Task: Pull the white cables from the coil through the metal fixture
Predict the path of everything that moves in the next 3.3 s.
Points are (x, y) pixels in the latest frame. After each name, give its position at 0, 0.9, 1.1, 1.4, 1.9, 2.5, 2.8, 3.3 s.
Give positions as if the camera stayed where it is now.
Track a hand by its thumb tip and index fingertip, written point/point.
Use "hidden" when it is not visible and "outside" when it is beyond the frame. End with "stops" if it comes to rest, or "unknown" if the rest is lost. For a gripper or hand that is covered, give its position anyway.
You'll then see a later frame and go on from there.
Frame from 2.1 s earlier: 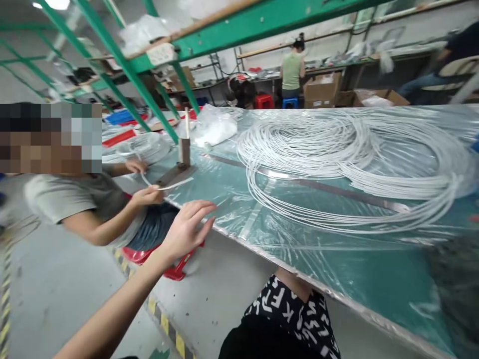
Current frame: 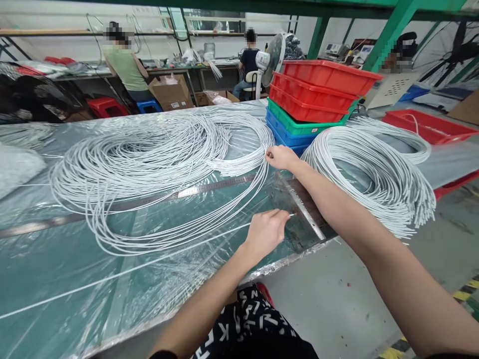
single white cable: (146, 264) (137, 269) (142, 265) (145, 264) (147, 262) (145, 264) stops
right hand: (267, 158)/(267, 158) (267, 167)/(268, 169) (267, 168)/(267, 169) (267, 170)/(268, 171) stops

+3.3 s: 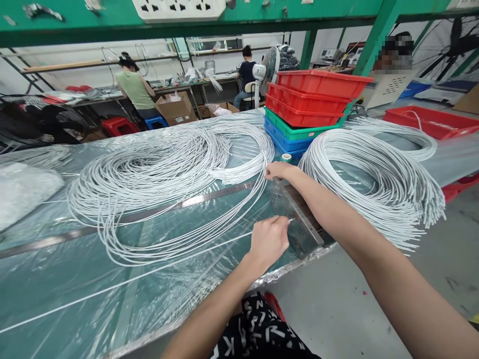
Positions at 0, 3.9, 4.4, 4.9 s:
left hand: (283, 223)/(287, 230) outside/(48, 347) outside (244, 254)/(246, 248)

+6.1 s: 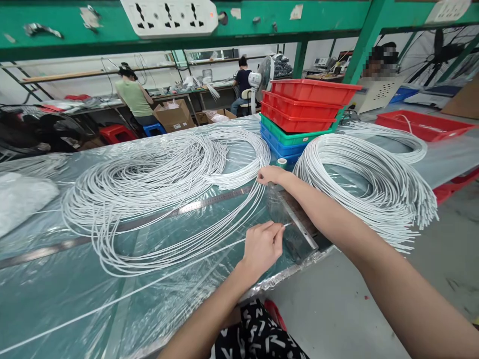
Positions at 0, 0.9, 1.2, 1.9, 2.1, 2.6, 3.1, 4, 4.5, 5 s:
single white cable: (146, 286) (193, 262) (183, 265) (179, 268) (178, 270) (176, 271) (175, 271) (167, 293) outside hidden
left hand: (281, 228)/(281, 239) (279, 225)/(279, 235) (279, 226)/(279, 236) (279, 226)/(279, 237) (279, 226)/(279, 236) (278, 227)/(278, 237) (279, 227)/(278, 237) (278, 220)/(280, 228) (286, 231)/(282, 223) (244, 311)/(215, 241)
right hand: (259, 181)/(261, 182) (262, 181)/(263, 180) (262, 182)/(263, 181) (262, 182)/(264, 182) (261, 182)/(263, 183) (261, 182)/(263, 183) (261, 183)/(263, 183) (255, 164)/(254, 167) unknown

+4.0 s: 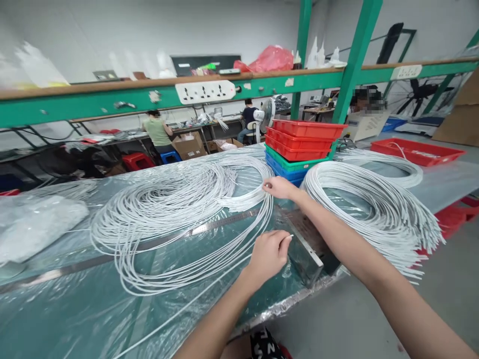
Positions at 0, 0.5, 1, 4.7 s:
single white cable: (198, 296) outside outside hidden
left hand: (289, 238)/(291, 246) (296, 243)/(293, 238) (264, 312)/(240, 250) (249, 288)/(255, 287)

